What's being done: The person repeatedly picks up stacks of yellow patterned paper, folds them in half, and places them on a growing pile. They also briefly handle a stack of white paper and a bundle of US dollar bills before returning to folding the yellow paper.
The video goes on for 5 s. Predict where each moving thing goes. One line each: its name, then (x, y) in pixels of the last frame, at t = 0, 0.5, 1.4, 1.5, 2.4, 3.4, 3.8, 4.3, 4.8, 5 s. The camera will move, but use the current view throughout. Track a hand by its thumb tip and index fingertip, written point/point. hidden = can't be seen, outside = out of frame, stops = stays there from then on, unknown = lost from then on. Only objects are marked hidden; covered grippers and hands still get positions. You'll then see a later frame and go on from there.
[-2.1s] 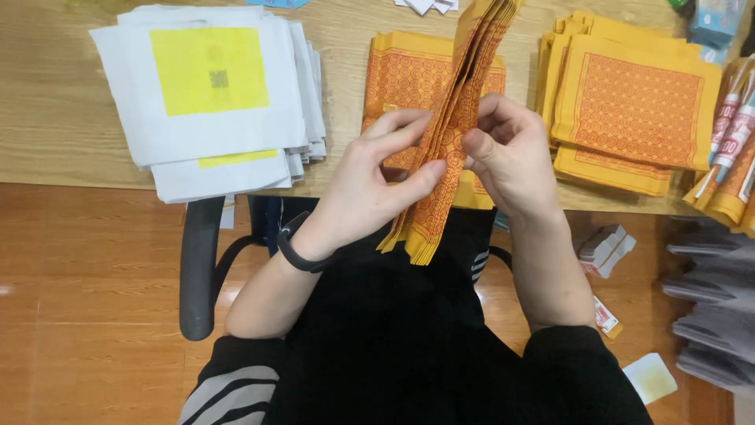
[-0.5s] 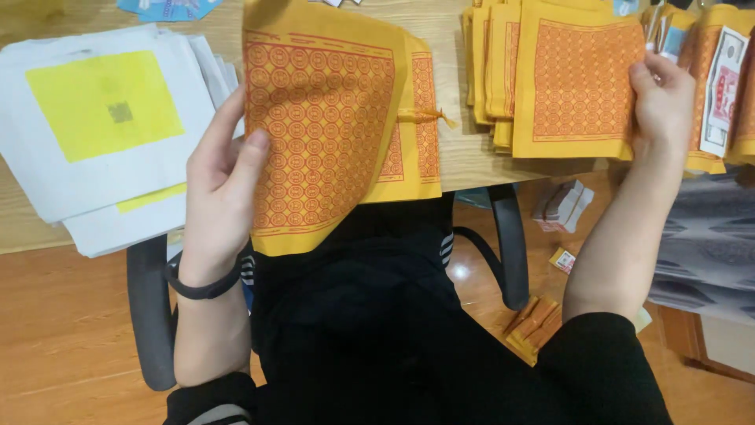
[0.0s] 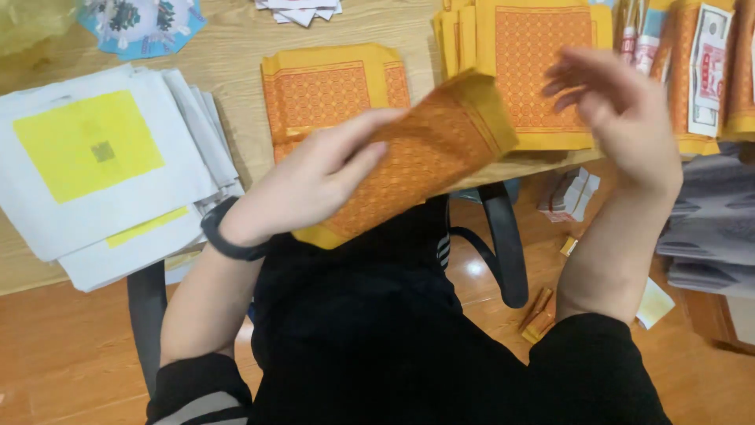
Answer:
yellow patterned paper batch 2: (407, 159) (591, 20) (548, 57) (550, 58) (537, 69) stops
yellow patterned paper batch 3: hidden hidden hidden hidden hidden (334, 169) (340, 148) (328, 141) (332, 184) (338, 179)
yellow patterned paper batch 4: (324, 104) (324, 104) (324, 104) (324, 104) (324, 104) (335, 166) (377, 129) (347, 134) (349, 170) (350, 168)
left hand: (380, 149)/(404, 114) (530, 38)/(560, 28) (531, 115)/(525, 114) (530, 113)/(528, 110) (424, 207)/(416, 190) (361, 242)/(364, 228) (334, 180)/(316, 129) (383, 170)/(330, 98) (361, 187)/(324, 113) (360, 189)/(324, 115)

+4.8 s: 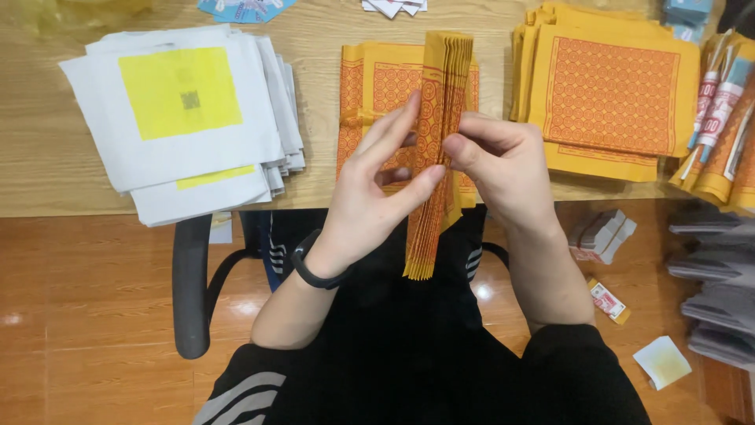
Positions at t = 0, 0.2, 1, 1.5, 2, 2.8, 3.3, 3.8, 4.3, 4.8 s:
yellow patterned paper batch 3: (444, 153) (444, 152) (440, 154) (438, 153) (623, 101) (604, 160) stops
yellow patterned paper batch 4: (429, 153) (429, 152) (423, 154) (412, 146) (312, 139) (421, 146) (636, 70) (625, 83) stops
left hand: (438, 172)/(418, 95) (436, 174)/(417, 97) (435, 174)/(412, 98) (415, 158)/(401, 103) (279, 125)/(269, 83) (405, 127)/(416, 78) (670, 117)/(714, 104) (573, 110)/(576, 114) (520, 178)/(540, 161) (380, 196)/(385, 161)
right hand: (442, 139)/(467, 164) (445, 143)/(441, 142) (439, 145)/(441, 140) (433, 142)/(437, 145) (699, 68)/(693, 89) (713, 68)/(705, 53) outside (700, 97)/(715, 73) (674, 90)/(682, 70) (439, 184)/(436, 157)

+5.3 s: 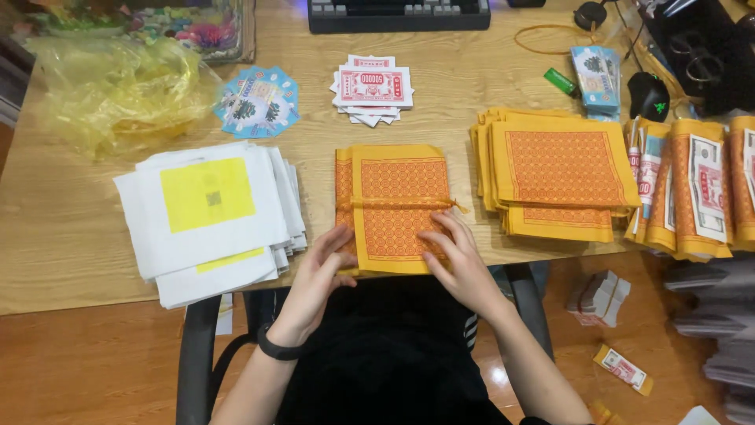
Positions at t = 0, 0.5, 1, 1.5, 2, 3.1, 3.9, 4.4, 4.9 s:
yellow patterned paper batch 5: hidden hidden (399, 250) (398, 260) (407, 210) (406, 205) (405, 204) (412, 203) (570, 170)
yellow patterned paper batch 6: (402, 208) (404, 213) (401, 248) (402, 258) (409, 208) (410, 205) (409, 204) (398, 210) (356, 197)
left hand: (348, 255)/(343, 227) (378, 220)/(381, 227) (371, 245)/(371, 227) (345, 256)/(337, 212) (415, 248)/(398, 198) (405, 240)/(396, 208) (405, 242)/(398, 211) (389, 227)/(397, 205) (328, 201)/(330, 169)
right hand: (425, 255)/(418, 234) (412, 287)/(411, 242) (420, 306)/(410, 287) (463, 251)/(455, 246) (403, 207)/(410, 183) (397, 207)/(403, 178) (395, 207)/(404, 181) (406, 201)/(415, 191) (613, 151)/(614, 138)

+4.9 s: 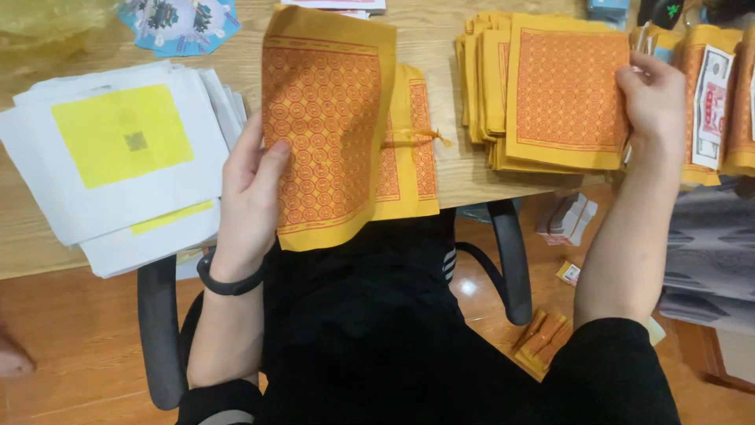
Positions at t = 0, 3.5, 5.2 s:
yellow patterned paper batch 6: (324, 130) (564, 95) (564, 95)
thick banded bundle of dollar bills: hidden outside (226, 122)
left hand: (286, 142)/(285, 99) outside (272, 208)/(245, 153)
right hand: (621, 68)/(623, 50) (545, 87)/(534, 86) (232, 164)/(253, 83)

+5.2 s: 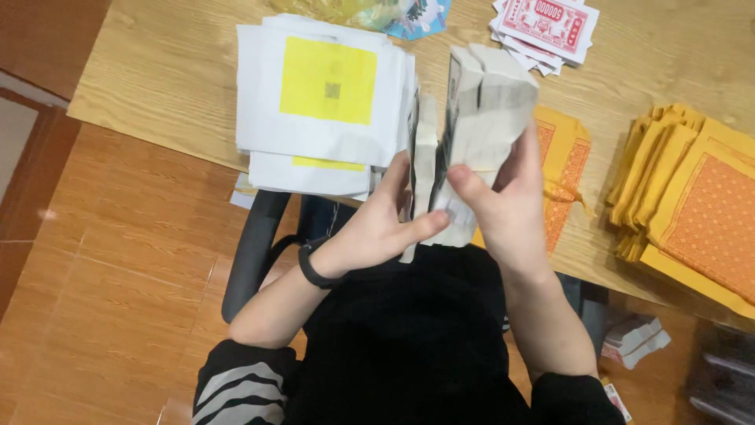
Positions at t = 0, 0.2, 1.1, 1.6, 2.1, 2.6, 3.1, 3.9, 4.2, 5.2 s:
thick banded bundle of dollar bills: (481, 136) (391, 153) (203, 60) stops
thin stack of dollar bills: (421, 165) (351, 177) (484, 222) (546, 244) (547, 232) (550, 214) (555, 211) (549, 205) (522, 214) (461, 196)
left hand: (446, 214)/(436, 154) (401, 221)/(402, 175) unknown
right hand: (451, 167)/(490, 104) (414, 211)/(439, 115) (515, 305)/(502, 267) (546, 266)/(558, 212) (571, 237)/(582, 184) (544, 231)/(587, 174) (528, 239)/(577, 173) (540, 221)/(540, 217) (537, 218)/(574, 189) (521, 290)/(494, 223)

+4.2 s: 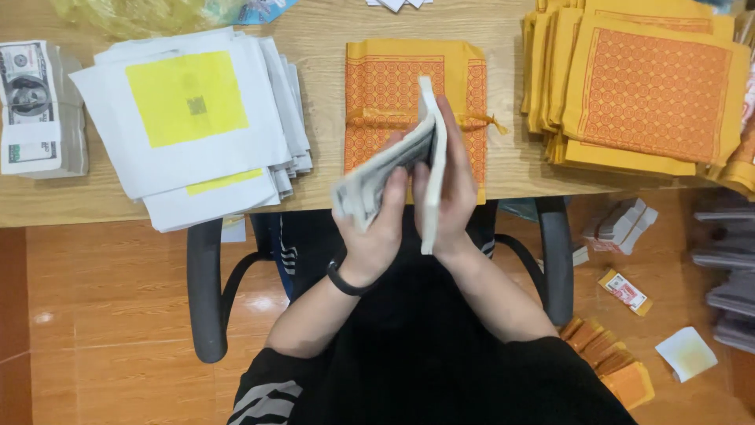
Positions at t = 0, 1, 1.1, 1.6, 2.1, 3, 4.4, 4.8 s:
yellow patterned paper batch 7: (403, 112) (403, 112) (403, 112) (403, 112) (403, 112) (404, 127) (403, 141) (411, 138)
thin stack of dollar bills: (407, 165) (326, 176) (119, 109) (15, 115) (21, 142) stops
left hand: (410, 167)/(402, 138) (255, 220)/(241, 150) (98, 173)/(58, 122) (9, 140)/outside (419, 211)/(429, 176) (396, 167)/(407, 147) (357, 142)/(381, 121) (341, 177)/(366, 143)
right hand: (424, 164)/(448, 121) (428, 241)/(392, 183) (425, 231)/(387, 183) (503, 150)/(487, 144) (504, 154)/(510, 108) (476, 154)/(465, 138) (439, 149)/(445, 165) (460, 141)/(458, 150)

